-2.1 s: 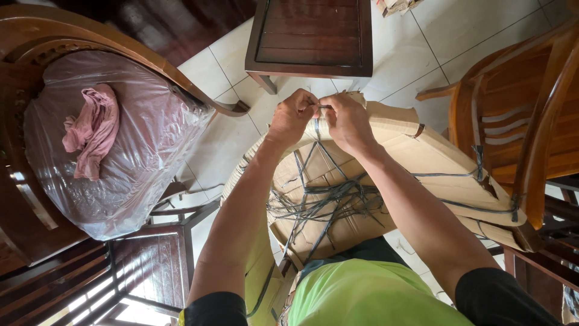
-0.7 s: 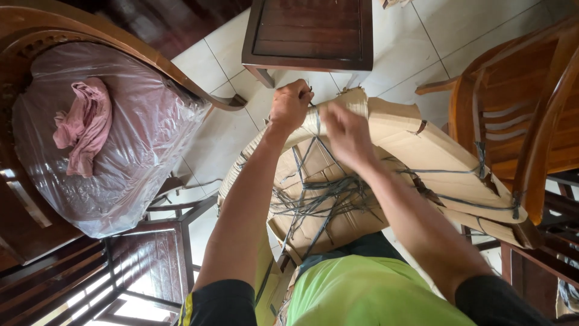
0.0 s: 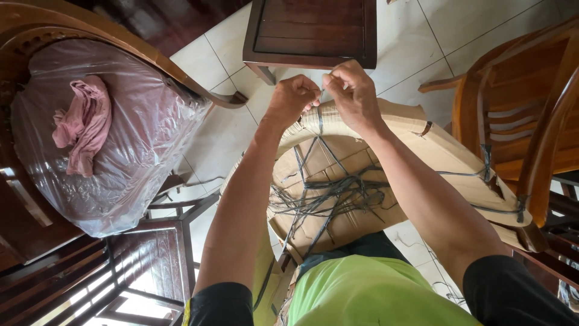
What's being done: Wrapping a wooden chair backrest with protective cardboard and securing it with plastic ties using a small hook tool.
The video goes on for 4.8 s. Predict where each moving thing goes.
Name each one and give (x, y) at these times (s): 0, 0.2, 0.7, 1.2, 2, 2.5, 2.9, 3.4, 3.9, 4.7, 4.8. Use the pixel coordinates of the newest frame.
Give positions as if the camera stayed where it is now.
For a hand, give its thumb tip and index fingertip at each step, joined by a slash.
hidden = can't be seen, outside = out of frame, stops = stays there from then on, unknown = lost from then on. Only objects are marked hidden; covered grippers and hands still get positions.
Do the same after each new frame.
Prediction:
dark plastic tie string: (319, 107) (320, 106) (319, 106) (320, 112) (320, 115) (318, 108) (328, 119) stops
dark plastic tie string: hidden hidden hidden hidden hidden hidden hidden (353, 183) (344, 248) (341, 242) (340, 242)
left hand: (320, 94)/(317, 95) (316, 98)/(319, 102) (314, 92)/(318, 94) (310, 100)/(304, 80) (316, 102)/(314, 103) (304, 109)/(302, 111) (309, 182)/(312, 173) (344, 253)/(343, 251) (306, 227)/(315, 231) (265, 249)/(273, 255) (270, 251)/(276, 254)
right hand: (324, 79)/(327, 88) (322, 74)/(325, 83) (319, 97)/(318, 89) (320, 96)/(317, 94) (329, 102)/(318, 105) (340, 99)/(333, 102) (350, 169)/(350, 164) (352, 182)/(357, 182) (364, 253)/(368, 252) (389, 208)/(378, 202) (384, 214)/(374, 204)

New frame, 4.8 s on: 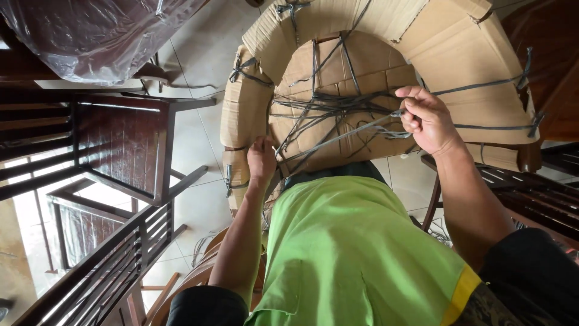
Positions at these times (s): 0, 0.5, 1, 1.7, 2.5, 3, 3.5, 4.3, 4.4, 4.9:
dark plastic tie string: (348, 133) (361, 127) (297, 132) (343, 112) (374, 118) (313, 129) (294, 124) (253, 118) (242, 120) (261, 130)
left hand: (268, 137)/(273, 144) (262, 146)/(269, 145) (288, 124)/(296, 128) (340, 147)/(337, 155) (284, 174)/(285, 181) (261, 164)/(262, 162) (234, 142)/(238, 142) (233, 107)/(240, 109) (215, 109)/(224, 111) (253, 120)/(256, 116)
right hand: (408, 100)/(399, 91) (434, 86)/(440, 78) (304, 152)/(304, 122) (380, 85)/(364, 97) (451, 32)/(434, 43) (351, 100)/(350, 105) (298, 124)/(297, 129) (292, 129)/(296, 136) (293, 130)/(297, 138) (276, 137)/(271, 136)

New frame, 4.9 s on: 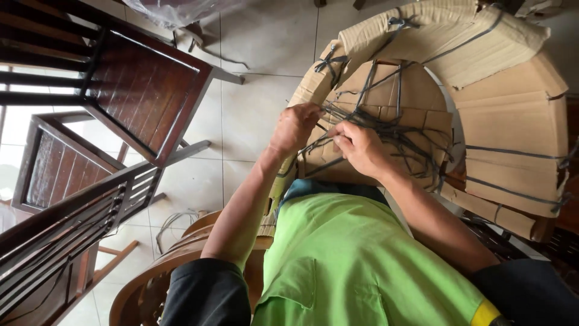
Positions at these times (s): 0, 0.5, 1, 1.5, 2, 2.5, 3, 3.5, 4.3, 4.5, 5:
dark plastic tie string: (324, 127) (320, 117) (335, 100) (322, 117) (316, 110) (311, 102) (300, 115) (296, 115) (290, 108) stops
left hand: (321, 114)/(323, 111) (308, 101)/(316, 95) (322, 74)/(330, 63) (317, 107)/(318, 109) (312, 99)/(315, 112) (309, 95)/(307, 104) (297, 92)/(293, 97) (300, 124)/(296, 114) (254, 91)/(250, 91) (253, 99)/(247, 105) (287, 101)/(291, 103)
right hand: (337, 138)/(331, 136) (332, 115)/(324, 107) (316, 103)/(311, 112) (332, 115)/(328, 108) (352, 92)/(349, 75) (310, 108)/(318, 92) (304, 121)/(303, 124) (303, 115)/(302, 121) (316, 115)/(319, 117) stops

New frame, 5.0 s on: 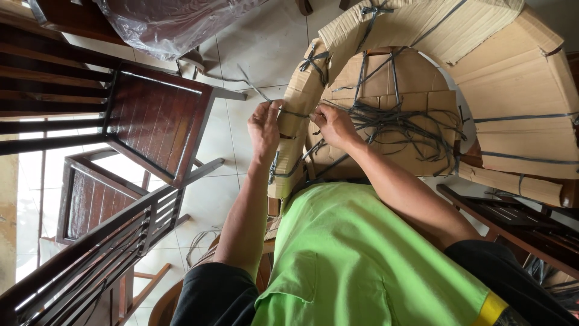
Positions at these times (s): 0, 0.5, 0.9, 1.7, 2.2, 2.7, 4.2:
dark plastic tie string: (288, 110) (304, 110) (305, 111) (290, 101) (288, 106) (289, 113) (295, 114)
left hand: (278, 104)/(283, 105) (295, 108)/(298, 107) (297, 114)/(300, 111) (291, 105)/(294, 107) (286, 116)/(281, 94) (281, 112)/(287, 112) (276, 123)/(268, 124)
right hand: (311, 117)/(313, 119) (328, 123)/(330, 127) (300, 83)/(300, 98) (294, 111)/(297, 101) (292, 108)/(289, 107) (292, 113)/(291, 118) (434, 193)/(430, 194)

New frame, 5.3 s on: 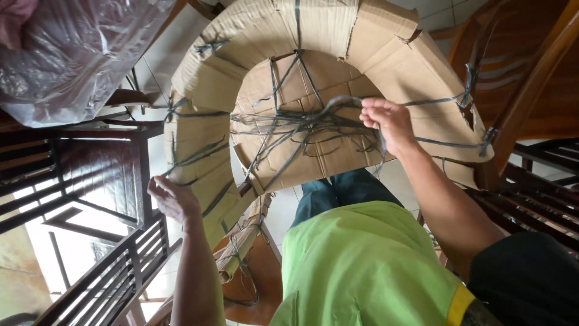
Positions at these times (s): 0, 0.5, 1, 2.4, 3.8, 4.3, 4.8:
dark plastic tie string: (348, 101) (364, 132) (323, 210) (222, 94) (264, 164) (318, 118) (377, 63)
left hand: (155, 177)/(155, 177) (242, 189)/(230, 178) (315, 215)/(319, 211) (224, 107)/(234, 107) (318, 146)/(324, 148) (340, 105)/(344, 108) (348, 94)/(351, 102)
right hand: (367, 109)/(365, 100) (366, 129)/(354, 115) (305, 205)/(302, 205) (343, 145)/(344, 159) (422, 84)/(416, 75) (427, 50)/(418, 53) (372, 68)/(370, 77)

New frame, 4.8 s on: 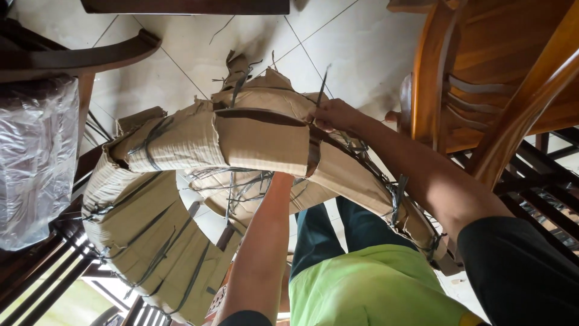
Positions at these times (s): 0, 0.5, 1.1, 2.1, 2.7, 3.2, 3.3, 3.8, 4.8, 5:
dark plastic tie string: (321, 95) (286, 71) (228, 191) (243, 146) (237, 154) (249, 157) (250, 160) (266, 133) (261, 147) (269, 138)
left hand: (297, 137)/(303, 142) (254, 172)/(258, 191) (204, 195)/(230, 190) (253, 159)/(259, 157) (254, 147)/(267, 150) (239, 159)/(233, 148) (247, 168)/(246, 160) (258, 160)/(265, 167) (271, 148)/(273, 135) (263, 146)/(268, 136)
right hand: (313, 112)/(313, 121) (283, 44)/(284, 59) (244, 192)/(247, 188) (272, 157)/(272, 159) (267, 170)/(225, 156) (270, 159)/(271, 158) (272, 154)/(272, 156) (289, 97)/(297, 102) (262, 149)/(258, 141) (272, 132)/(271, 128)

